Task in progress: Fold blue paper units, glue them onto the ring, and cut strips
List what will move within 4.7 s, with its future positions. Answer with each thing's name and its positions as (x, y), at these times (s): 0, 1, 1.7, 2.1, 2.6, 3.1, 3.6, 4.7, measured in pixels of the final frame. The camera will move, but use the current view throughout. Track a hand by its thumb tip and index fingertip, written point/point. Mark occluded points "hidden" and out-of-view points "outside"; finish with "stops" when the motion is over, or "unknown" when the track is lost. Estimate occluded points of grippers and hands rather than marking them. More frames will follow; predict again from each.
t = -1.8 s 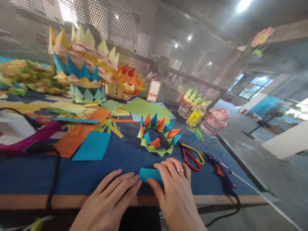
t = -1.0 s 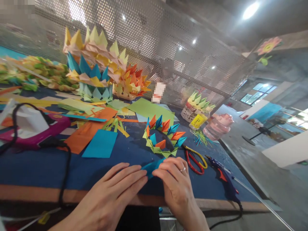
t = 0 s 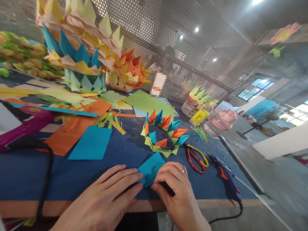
blue origami paper piece: (151, 170) (149, 169) (151, 170) (154, 171) (148, 177) (149, 168) (147, 167) (141, 167)
left hand: (123, 194)/(145, 189) (134, 194)/(146, 186) (126, 177)/(141, 164) (135, 175)/(142, 186) (139, 187)/(144, 189) (144, 174)/(142, 183) (143, 173)/(140, 181) (118, 202)/(144, 190)
right hand: (152, 183)/(156, 186) (153, 180)/(157, 182) (163, 185)/(150, 185) (164, 197)/(151, 190) (161, 211)/(148, 202) (160, 200)/(148, 185) (161, 200)/(148, 185) (147, 174)/(149, 178)

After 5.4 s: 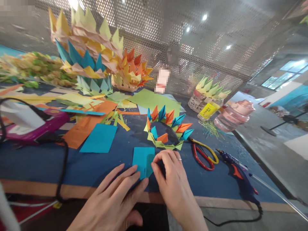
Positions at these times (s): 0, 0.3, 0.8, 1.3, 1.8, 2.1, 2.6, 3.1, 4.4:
blue origami paper piece: (144, 161) (144, 162) (144, 165) (147, 168) (144, 171) (131, 181) (132, 173) (153, 177) (156, 174)
left hand: (141, 211)/(148, 181) (140, 199)/(149, 184) (135, 148)/(140, 142) (150, 153)/(152, 160) (144, 156)/(147, 160) (131, 165)/(142, 163) (127, 190)/(137, 159) (136, 185)/(146, 183) (152, 178)/(155, 185)
right hand: (156, 163)/(154, 166) (161, 162)/(155, 163) (150, 188)/(149, 184) (147, 182)/(151, 177) (162, 175)/(159, 171) (139, 196)/(141, 189) (147, 183)/(137, 180) (171, 179)/(158, 168) (159, 184)/(160, 184)

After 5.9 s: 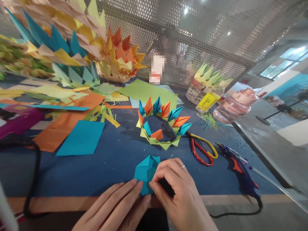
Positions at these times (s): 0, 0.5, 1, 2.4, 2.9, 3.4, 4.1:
blue origami paper piece: (146, 173) (147, 172) (148, 173) (146, 181) (157, 174) (160, 165) (159, 166)
right hand: (154, 180)/(156, 187) (159, 175)/(159, 178) (155, 179)/(157, 174) (148, 206)/(144, 199) (173, 191)/(162, 182) (170, 173)/(162, 165) (163, 182)/(154, 174)

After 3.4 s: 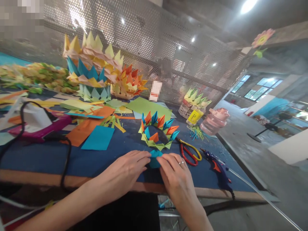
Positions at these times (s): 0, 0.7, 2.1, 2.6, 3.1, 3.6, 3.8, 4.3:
left hand: (145, 166)/(152, 163) (139, 171)/(151, 169) (146, 180)/(148, 164) (144, 182)/(148, 164) (143, 177)/(148, 162) stops
right hand: (162, 164)/(156, 159) (157, 170)/(150, 164) (158, 161)/(156, 166) (161, 163)/(157, 156) (165, 160)/(161, 158) (160, 164)/(162, 171) (161, 165)/(164, 171) (170, 159)/(164, 154)

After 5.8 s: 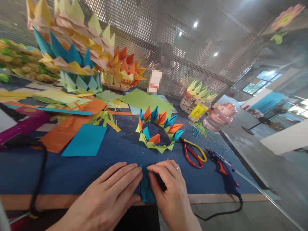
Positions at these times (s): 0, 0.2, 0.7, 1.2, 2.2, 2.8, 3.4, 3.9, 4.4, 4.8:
blue origami paper piece: (145, 183) (146, 183) (146, 186) (147, 185) (149, 188) (147, 188) (152, 175) (153, 175) (153, 173) (152, 172)
left hand: (136, 190)/(145, 178) (135, 187)/(144, 177) (137, 188)/(146, 175) (141, 195)/(145, 177) (149, 203)/(149, 176) (146, 202)/(147, 178) (147, 189)/(157, 182) (147, 179)/(146, 186) (147, 174)/(146, 182) (145, 173)/(146, 177)
right hand: (153, 172)/(148, 171) (154, 174)/(147, 172) (153, 176)/(143, 174) (158, 181)/(147, 172) (166, 194)/(155, 180) (156, 205)/(152, 205) (164, 183)/(158, 187) (160, 180)/(160, 185) (160, 177)/(161, 183) (162, 178)/(163, 173)

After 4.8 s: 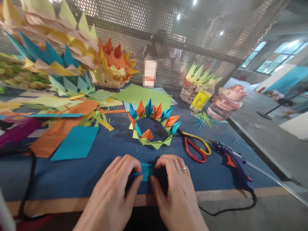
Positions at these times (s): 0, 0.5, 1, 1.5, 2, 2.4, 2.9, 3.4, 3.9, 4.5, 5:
blue origami paper piece: (146, 171) (145, 174) (137, 169) (137, 167) (148, 179) (150, 184) (149, 179) (146, 178) (144, 177) (147, 176) (149, 176)
left hand: (138, 171)/(138, 176) (134, 174)/(139, 178) (129, 194)/(144, 180) (129, 203)/(141, 186) (142, 215)/(149, 201) (136, 203)/(146, 199) (137, 189)/(148, 188) (131, 196)/(144, 193) (131, 199)/(142, 190) (138, 197)/(146, 190) (134, 196)/(146, 192)
right hand: (157, 176)/(157, 171) (168, 171)/(157, 163) (149, 168)/(150, 168) (148, 170)/(144, 165) (160, 198)/(143, 192) (157, 195)/(144, 194) (153, 187)/(151, 193) (153, 178)/(153, 186) (152, 176)/(151, 182) (155, 175)/(154, 175) (163, 170)/(155, 172)

